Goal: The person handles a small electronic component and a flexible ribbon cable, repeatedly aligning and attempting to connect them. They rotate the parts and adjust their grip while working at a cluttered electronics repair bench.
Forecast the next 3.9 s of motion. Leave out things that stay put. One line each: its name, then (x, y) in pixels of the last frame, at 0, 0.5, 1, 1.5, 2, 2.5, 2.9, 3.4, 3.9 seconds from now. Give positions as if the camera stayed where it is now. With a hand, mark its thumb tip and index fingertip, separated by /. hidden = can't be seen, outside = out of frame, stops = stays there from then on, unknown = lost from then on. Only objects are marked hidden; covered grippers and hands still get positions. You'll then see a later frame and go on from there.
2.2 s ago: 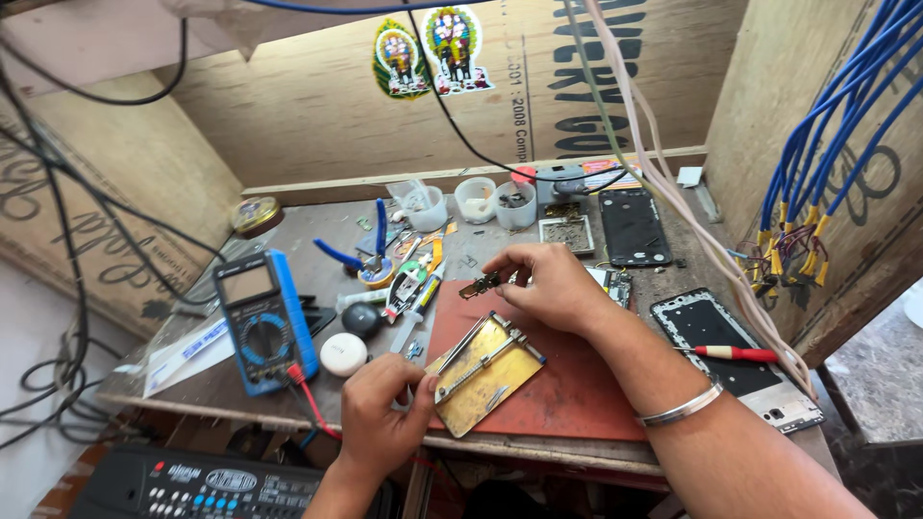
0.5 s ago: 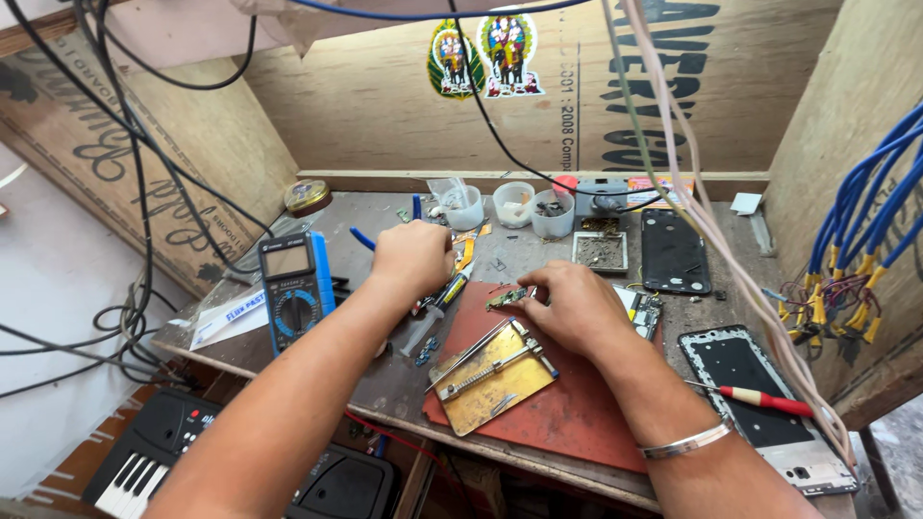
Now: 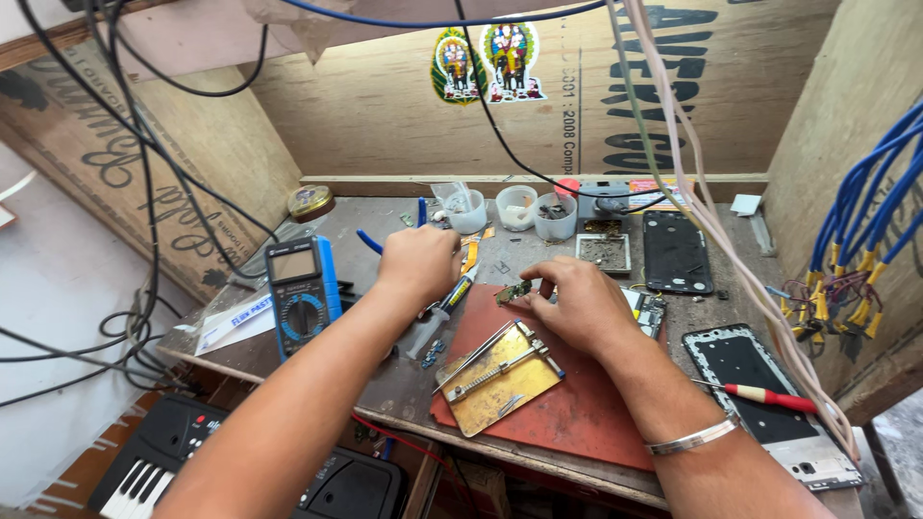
small green circuit board: (513, 291) (516, 290) (545, 256) (553, 234) (550, 225) (542, 230) (530, 224) (522, 243) (526, 249)
orange flexible ribbon cable: (470, 254) (486, 252) (505, 250) (530, 247) (552, 245) (552, 251) (562, 243) (573, 214) (562, 214)
left hand: (460, 256)/(447, 254) (472, 240)/(461, 234) (500, 224)/(495, 221) (519, 223)/(503, 213) (522, 227)/(543, 220) (525, 225)/(534, 220) (513, 220)/(520, 216) (525, 234)/(530, 234) (533, 248)/(544, 233)
right hand: (525, 298)/(527, 278) (529, 298)/(528, 278) (542, 266)/(543, 254) (574, 248)/(574, 230) (570, 240)/(572, 220) (584, 238)/(557, 249) (575, 245)/(566, 227) (573, 243)/(580, 223) (567, 250)/(568, 247)

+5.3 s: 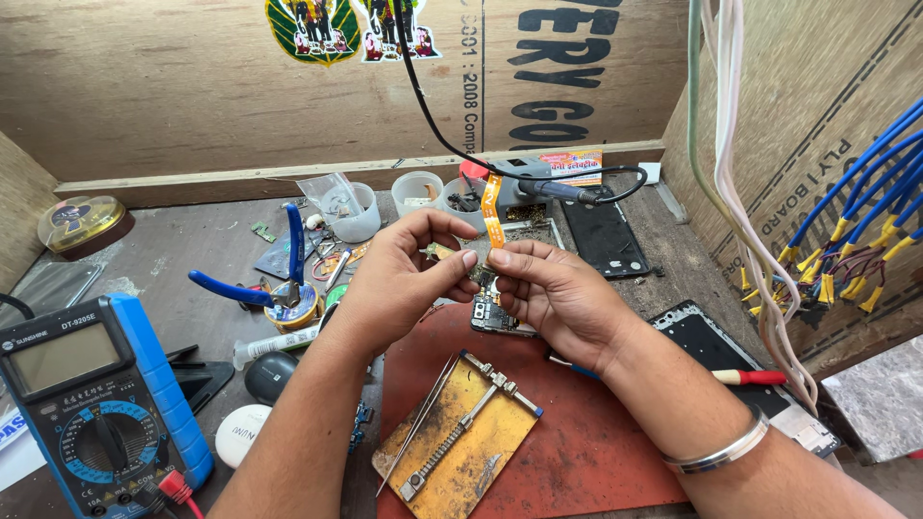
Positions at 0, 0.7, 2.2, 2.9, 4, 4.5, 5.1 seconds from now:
small green circuit board: (457, 261) (456, 257) (453, 266) (449, 269) (468, 239) stops
orange flexible ribbon cable: (490, 211) (493, 209) (475, 214) (471, 219) (489, 214) (491, 221) (492, 247)
left hand: (471, 257)/(473, 236) (473, 253)/(473, 235) (474, 266)/(465, 229) (469, 264)/(454, 236) (473, 264)/(480, 230) stops
right hand: (503, 254)/(499, 253) (503, 251)/(500, 251) (495, 258)/(509, 243) (499, 248)/(498, 244) (512, 244)/(510, 229) (513, 244)/(512, 235) (510, 250)/(510, 245)

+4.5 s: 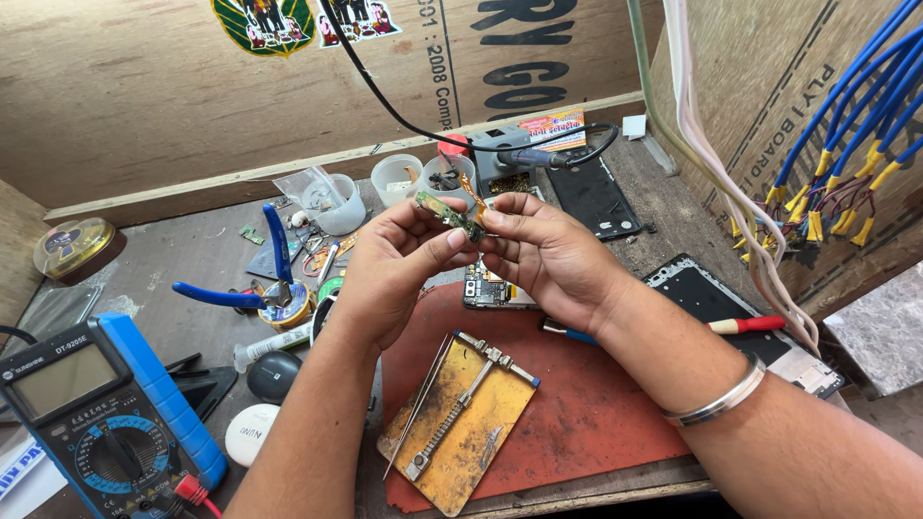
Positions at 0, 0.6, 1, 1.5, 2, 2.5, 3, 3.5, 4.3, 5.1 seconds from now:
small green circuit board: (448, 215) (454, 220) (451, 220) (456, 222) (451, 219) (454, 219) (449, 219) (451, 221) (452, 216) (425, 229)
orange flexible ribbon cable: (473, 195) (477, 221) (474, 219) (477, 219) (470, 211) (477, 221) (472, 220) (473, 205) (490, 188) (478, 212)
left hand: (457, 237)/(462, 206) (463, 242)/(462, 212) (460, 242)/(461, 214) (465, 241)/(467, 215) (458, 238)/(464, 211) (461, 237)/(464, 212) (454, 234)/(463, 210) (456, 239)/(464, 212) (459, 240)/(464, 206) (454, 251)/(437, 209)
right hand: (498, 215)/(496, 206) (496, 222)/(495, 217) (493, 222)/(493, 217) (499, 219)/(497, 212) (494, 220)/(493, 212) (495, 222)/(493, 213) (492, 225)/(490, 211) (491, 223)/(492, 211) (490, 223)/(494, 205) (480, 231)/(487, 207)

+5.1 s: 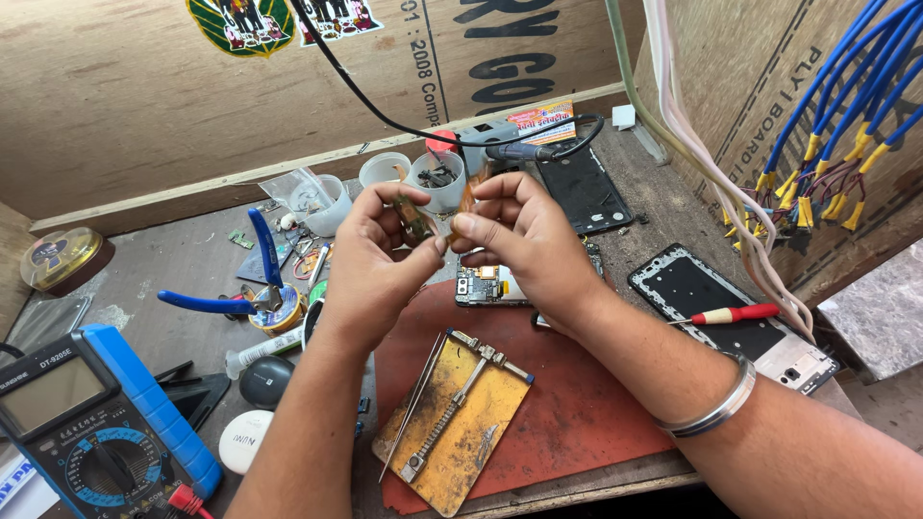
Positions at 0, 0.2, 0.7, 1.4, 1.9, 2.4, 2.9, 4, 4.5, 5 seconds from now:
small green circuit board: (414, 221) (418, 224) (409, 226) (387, 217) (407, 203) (437, 198) (434, 194) (439, 199) (426, 194) (426, 195)
orange flexible ribbon cable: (467, 202) (473, 223) (467, 220) (452, 211) (486, 211) (491, 253) (451, 221) (450, 219) (455, 217) (460, 208)
left hand: (444, 242)/(426, 200) (446, 250)/(430, 205) (438, 251)/(430, 209) (417, 239)/(411, 197) (422, 227)/(407, 197) (430, 226)/(424, 190) (426, 221)/(424, 185) (431, 225)/(431, 204) (421, 216)/(415, 198) (418, 217)/(412, 200)
right hand: (470, 221)/(477, 197) (483, 201)/(503, 179) (493, 198)/(498, 176) (505, 181)/(489, 180) (524, 161)/(516, 163) (485, 206)/(490, 180) (459, 233)/(464, 210) (461, 234)/(460, 221) (462, 227)/(463, 213) (468, 234)/(462, 223)

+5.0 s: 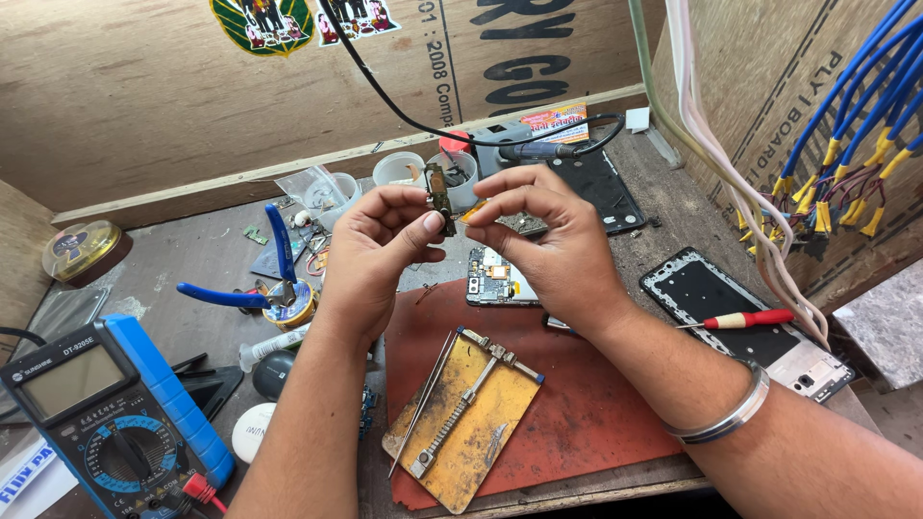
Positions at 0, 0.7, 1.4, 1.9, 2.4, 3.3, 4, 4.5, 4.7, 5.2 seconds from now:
small green circuit board: (438, 198) (426, 204) (449, 201) (434, 199) (443, 201) (447, 195) (459, 199) (460, 192) (464, 198) (469, 196)
orange flexible ribbon cable: (473, 212) (461, 226) (488, 232) (480, 209) (481, 201) (466, 211) (450, 225) stops
left hand: (431, 220)/(425, 202) (427, 227)/(415, 207) (445, 226)/(441, 186) (429, 206)/(427, 193) (433, 212)/(431, 203) (451, 225)/(456, 192) (467, 238)/(459, 196) (471, 234)/(450, 188) (475, 236)/(459, 192) (478, 235)/(465, 199)
right hand: (480, 237)/(475, 227) (469, 243)/(467, 233) (501, 197)/(518, 160) (524, 180)/(538, 171) (522, 186)/(541, 182) (513, 194)/(537, 190) (498, 208)/(518, 193) (494, 213)/(510, 205) stops

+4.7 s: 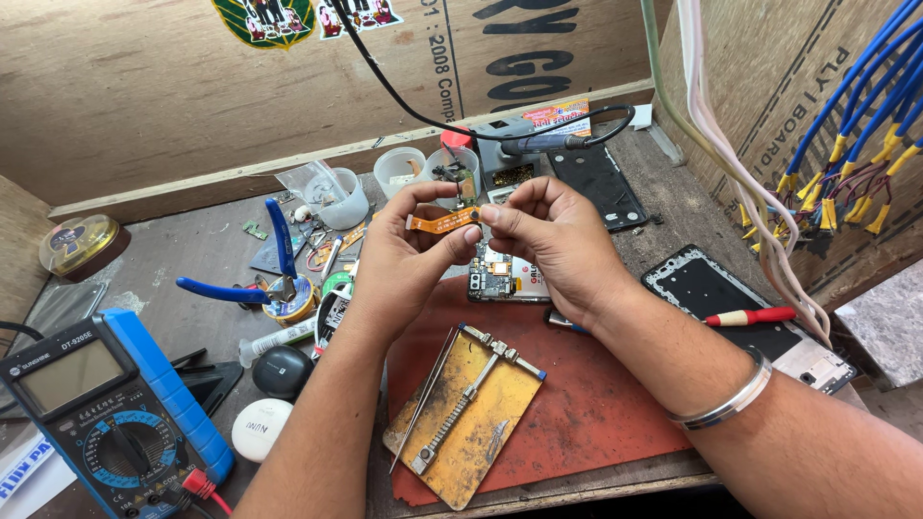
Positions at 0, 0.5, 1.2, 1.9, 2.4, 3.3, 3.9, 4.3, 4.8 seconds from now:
small green circuit board: (463, 196) (467, 194) (457, 187) (459, 200) (451, 194) (443, 190) (404, 205) (414, 204) (450, 238)
orange flexible ribbon cable: (443, 222) (444, 225) (433, 227) (425, 225) (432, 212) (433, 212) (389, 221) (393, 220) (437, 245)
left hand: (474, 234)/(458, 190) (477, 233)/(464, 197) (464, 223)/(461, 202) (459, 225)/(458, 211) (447, 217)/(446, 201) (440, 217)/(437, 186) (395, 229)/(375, 193) (401, 228)/(382, 200) (435, 238)/(421, 227)
right hand: (495, 211)/(511, 203) (495, 208)/(513, 205) (489, 210)/(495, 206) (475, 229)/(472, 213) (501, 194)/(492, 188) (485, 217)/(491, 180) (483, 219)/(486, 191) stops

